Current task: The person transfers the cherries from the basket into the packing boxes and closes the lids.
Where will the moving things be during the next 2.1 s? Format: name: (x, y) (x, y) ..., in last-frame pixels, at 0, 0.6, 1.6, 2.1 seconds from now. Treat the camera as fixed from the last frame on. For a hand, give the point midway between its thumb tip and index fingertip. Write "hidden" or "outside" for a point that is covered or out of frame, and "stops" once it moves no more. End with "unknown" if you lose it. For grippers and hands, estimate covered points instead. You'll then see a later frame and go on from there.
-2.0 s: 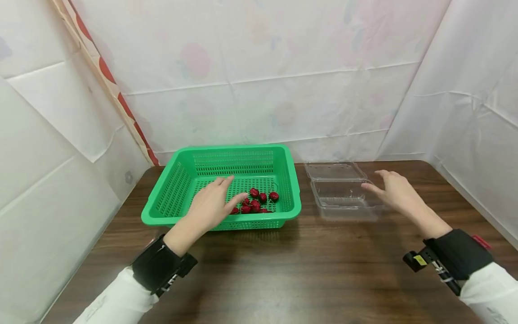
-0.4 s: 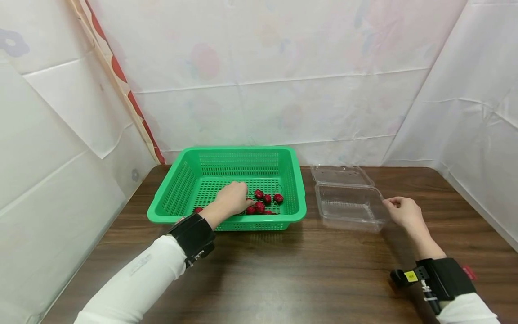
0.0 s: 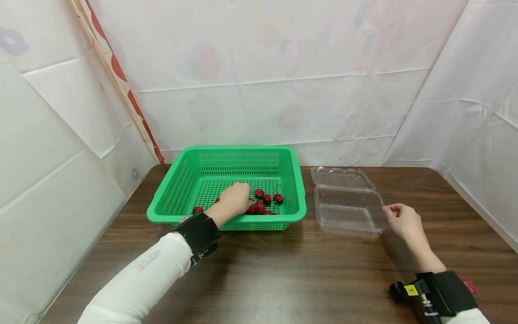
bunch of red cherries: (255, 209) (255, 208) (256, 197) (267, 190)
left hand: (243, 205) (240, 202) (237, 196) (248, 190)

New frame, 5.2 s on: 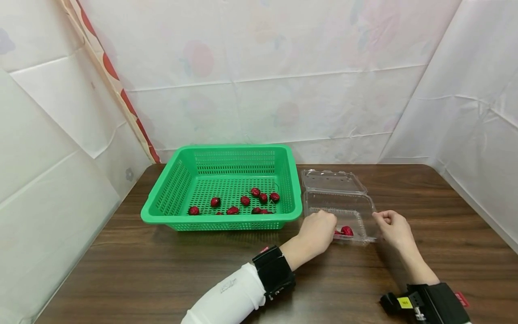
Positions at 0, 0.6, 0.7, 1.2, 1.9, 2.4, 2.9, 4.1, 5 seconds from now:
bunch of red cherries: (233, 211) (233, 211) (233, 211) (233, 211) (233, 211) hidden hidden (233, 210) (242, 200)
left hand: (325, 231) (326, 231) (328, 230) (327, 219) (287, 199) (260, 199) (241, 204) (232, 203) (233, 198)

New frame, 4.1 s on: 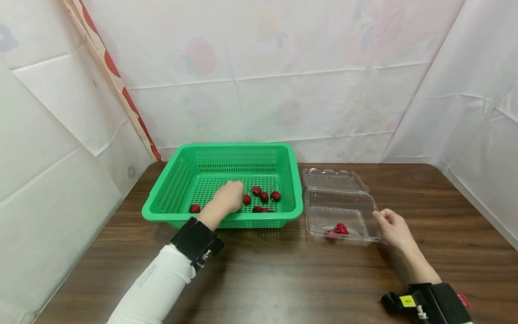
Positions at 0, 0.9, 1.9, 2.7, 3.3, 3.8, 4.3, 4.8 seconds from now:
bunch of red cherries: (234, 209) (243, 198) (275, 182) (314, 198) (329, 209) stops
left hand: (233, 202) (234, 196) (266, 193) (306, 213) (321, 222) stops

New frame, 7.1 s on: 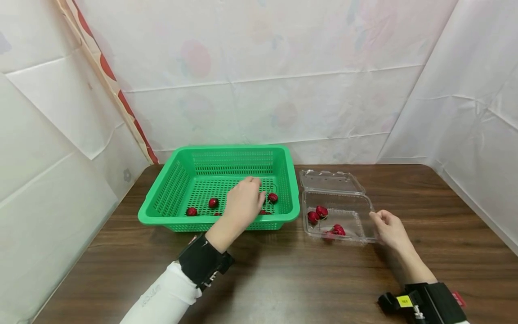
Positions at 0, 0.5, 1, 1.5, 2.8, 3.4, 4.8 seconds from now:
pair of red cherries: (215, 207) hidden hidden hidden (216, 207) (221, 206) (243, 186)
left hand: (256, 191) (231, 196) (222, 207) (218, 212) (214, 208) (216, 206) (241, 189)

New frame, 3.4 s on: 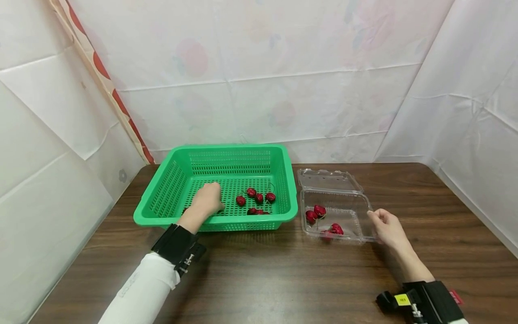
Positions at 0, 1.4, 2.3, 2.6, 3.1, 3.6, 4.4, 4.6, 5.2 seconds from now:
pair of red cherries: (219, 206) (241, 186) (283, 193) (299, 200) (323, 209) (338, 214) (344, 218) (344, 219) hidden
left hand: (214, 206) (238, 189) (281, 200) (297, 207) (321, 217) (337, 222) (341, 225) (341, 227) (342, 229)

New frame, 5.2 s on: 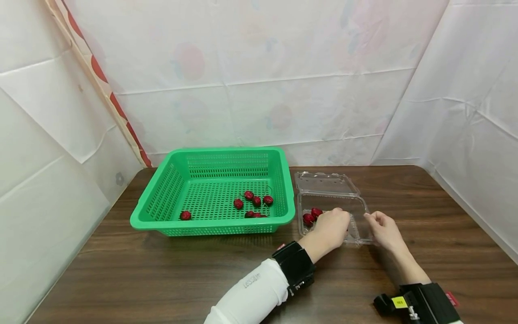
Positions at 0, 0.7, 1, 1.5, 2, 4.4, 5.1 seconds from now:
left hand: (340, 232) (339, 228) (341, 221) (324, 209) (294, 193) unknown

